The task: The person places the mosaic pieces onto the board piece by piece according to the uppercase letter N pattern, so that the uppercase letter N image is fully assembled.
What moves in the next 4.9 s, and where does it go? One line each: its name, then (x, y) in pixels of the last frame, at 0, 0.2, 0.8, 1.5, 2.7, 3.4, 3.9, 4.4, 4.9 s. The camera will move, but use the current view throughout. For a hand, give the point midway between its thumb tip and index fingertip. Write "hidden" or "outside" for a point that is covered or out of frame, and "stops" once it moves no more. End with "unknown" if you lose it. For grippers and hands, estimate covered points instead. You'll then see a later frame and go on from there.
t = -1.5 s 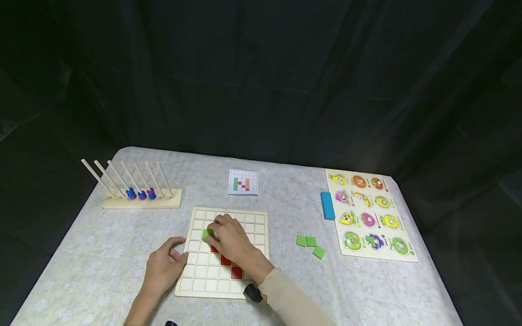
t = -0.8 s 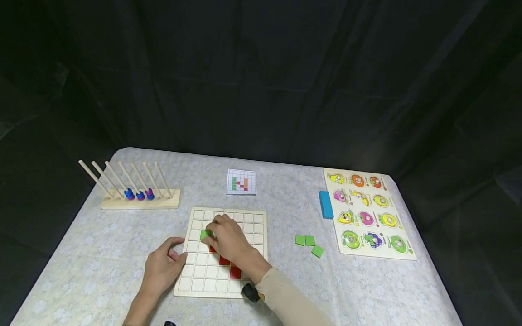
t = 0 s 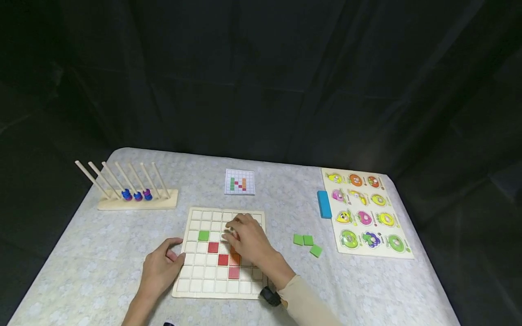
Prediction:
green square mosaic tile: (299, 239) (299, 239) (298, 238) (297, 239) (289, 238) (236, 240) (208, 245) (201, 246) (200, 246)
right hand: (235, 228) (257, 226) (301, 233) (304, 235) (297, 235) (247, 237) (219, 243) (214, 244) (214, 245)

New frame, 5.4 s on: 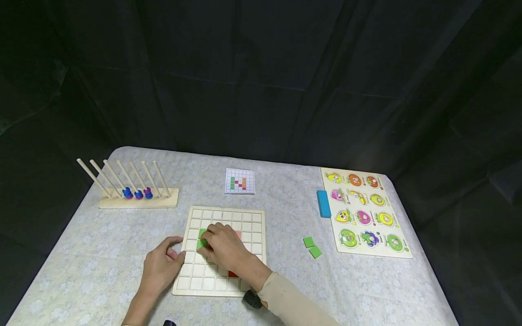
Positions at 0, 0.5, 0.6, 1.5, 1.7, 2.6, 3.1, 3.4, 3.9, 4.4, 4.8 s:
right hand: (214, 243) (213, 242) (213, 242) (213, 243) (214, 243) (287, 229) (312, 235) stops

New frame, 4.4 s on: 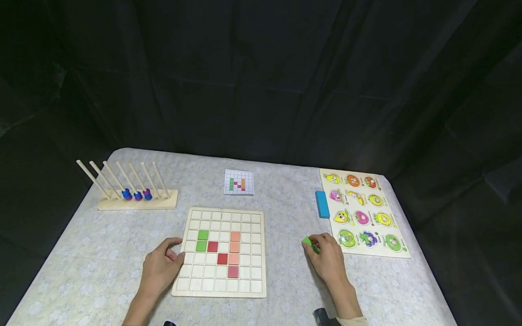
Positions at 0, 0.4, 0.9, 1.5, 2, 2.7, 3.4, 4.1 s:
green square mosaic tile: (307, 241) (307, 240) (292, 237) (231, 245) (201, 257) stops
right hand: (313, 237) (314, 236) (299, 232) (241, 242) (213, 253) (210, 254) (212, 254) (277, 239)

